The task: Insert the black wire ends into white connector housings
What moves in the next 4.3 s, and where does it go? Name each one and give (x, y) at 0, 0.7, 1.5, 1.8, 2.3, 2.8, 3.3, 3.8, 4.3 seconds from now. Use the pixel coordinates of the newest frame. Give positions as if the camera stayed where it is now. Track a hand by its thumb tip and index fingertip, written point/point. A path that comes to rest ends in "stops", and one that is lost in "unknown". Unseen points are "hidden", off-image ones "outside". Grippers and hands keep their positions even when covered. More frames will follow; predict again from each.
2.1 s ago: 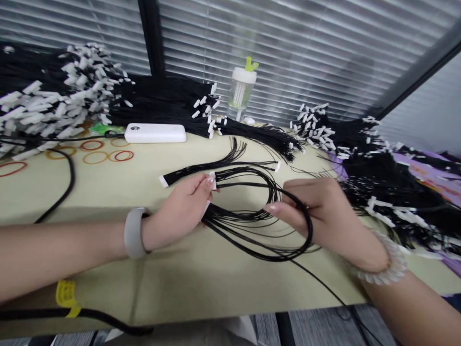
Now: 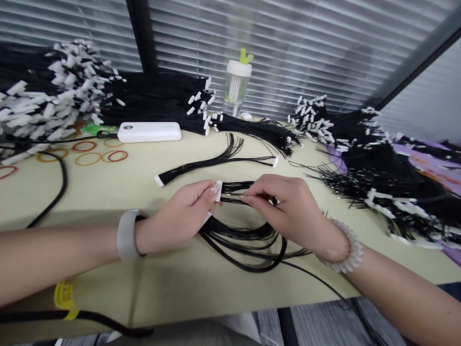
looped black wire harness with white connectors: (243, 233) (243, 236) (242, 244) (241, 245) (241, 247) (239, 257) (238, 259) (239, 264) (240, 267)
left hand: (220, 188)/(214, 210) (226, 190)/(216, 213) (225, 187)/(216, 212) (226, 187)/(216, 213) (226, 188)/(216, 212) (229, 190)/(219, 214) (230, 190)/(221, 210) (229, 190)/(220, 210) (231, 194)/(222, 216)
right hand: (249, 198)/(245, 203) (251, 203)/(245, 205) (249, 214)/(250, 213) (248, 214)/(250, 213) (248, 213)/(251, 214) (247, 227)/(247, 220) (245, 223)/(248, 219) (242, 216)/(243, 213) (237, 214)/(240, 215)

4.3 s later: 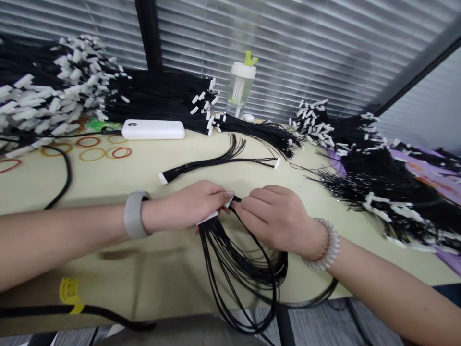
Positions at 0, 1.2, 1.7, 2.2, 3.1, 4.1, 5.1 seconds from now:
looped black wire harness with white connectors: (243, 264) (228, 213) (225, 217) (223, 217) (248, 220) (249, 229) (246, 224)
left hand: (236, 193)/(226, 214) (219, 172)/(213, 194) (224, 176)/(216, 196) (224, 177)/(216, 197) (227, 181)/(219, 200) (232, 190)/(220, 208) (226, 181)/(219, 203)
right hand: (241, 213)/(244, 214) (230, 226)/(238, 236) (231, 225)/(234, 233) (229, 227)/(230, 233) (346, 128)/(348, 108) (251, 197)/(255, 193) (255, 201)/(267, 187)

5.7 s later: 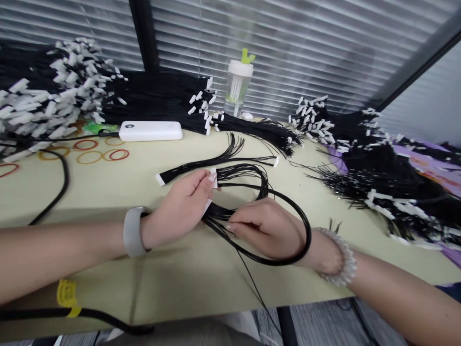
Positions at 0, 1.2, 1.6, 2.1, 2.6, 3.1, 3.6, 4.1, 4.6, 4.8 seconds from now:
looped black wire harness with white connectors: (226, 216) (226, 220) (243, 217) (246, 226) (246, 238) (244, 238) (243, 239) (243, 241) (244, 241) (245, 230)
left hand: (217, 175)/(212, 196) (220, 176)/(213, 197) (219, 176)/(214, 197) (224, 184)/(216, 204) (230, 190)/(220, 212) (230, 188)/(221, 212) (230, 189)/(219, 211) (231, 190)/(219, 212) (232, 193)/(220, 213) (224, 183)/(218, 203)
right hand: (231, 227)/(244, 238) (241, 231)/(238, 238) (272, 204)/(268, 208) (301, 158)/(307, 127) (249, 204)/(247, 206) (254, 206)/(258, 216) (252, 206)/(260, 216) (250, 209)/(259, 218) (247, 206)/(249, 212) (250, 212)/(271, 196)

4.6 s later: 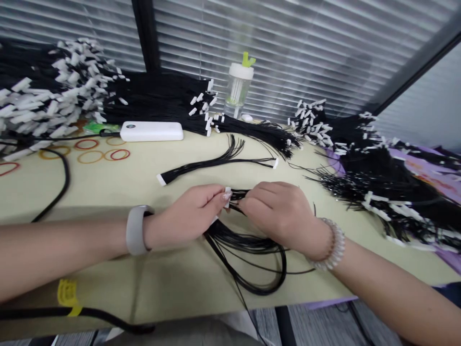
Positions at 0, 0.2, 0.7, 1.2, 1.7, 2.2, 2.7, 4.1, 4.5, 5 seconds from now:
looped black wire harness with white connectors: (245, 241) (246, 231) (229, 220) (245, 222) (245, 227) (245, 229) (246, 236) (229, 215) (243, 213) (248, 224)
left hand: (233, 193)/(221, 213) (226, 184)/(219, 204) (223, 178)/(216, 199) (224, 181)/(218, 201) (227, 185)/(217, 205) (228, 188)/(217, 208) (230, 197)/(217, 213) (217, 175)/(213, 197) (217, 175)/(213, 197) (225, 182)/(217, 202)
right hand: (247, 207)/(250, 212) (251, 212)/(271, 197) (239, 244)/(256, 254) (309, 147)/(305, 137) (256, 191)/(261, 196) (252, 195)/(251, 203) (245, 201)/(244, 207) (237, 228)/(240, 238) (267, 191)/(264, 194) (282, 172)/(276, 162)

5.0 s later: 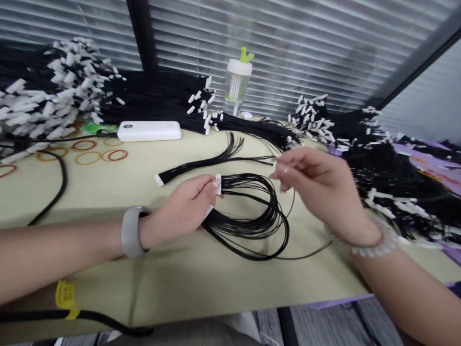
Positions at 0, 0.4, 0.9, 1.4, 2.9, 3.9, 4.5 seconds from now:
looped black wire harness with white connectors: (246, 225) (244, 236) (243, 239) (243, 241) (240, 217) (243, 223) (242, 231)
left hand: (222, 182)/(214, 202) (226, 185)/(216, 210) (227, 186)/(219, 210) (228, 186)/(218, 210) (213, 172)/(212, 195) (221, 180)/(214, 201) (223, 187)/(214, 206)
right hand: (281, 171)/(274, 160) (252, 198)/(249, 201) (255, 203)/(251, 206) (253, 209)/(253, 211) (258, 206)/(287, 206) (299, 155)/(292, 140) (247, 194)/(244, 201)

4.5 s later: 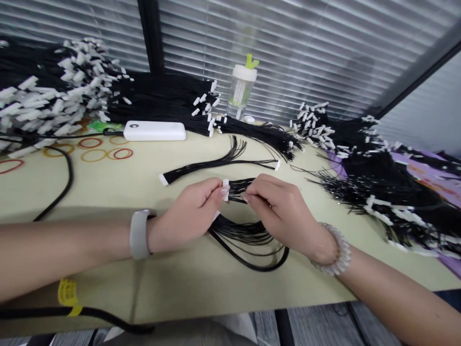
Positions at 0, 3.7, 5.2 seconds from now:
black wire harness with white connector and loose ends: (208, 164) (204, 153) hidden
left hand: (229, 188)/(219, 207) (183, 153)/(168, 159) unknown

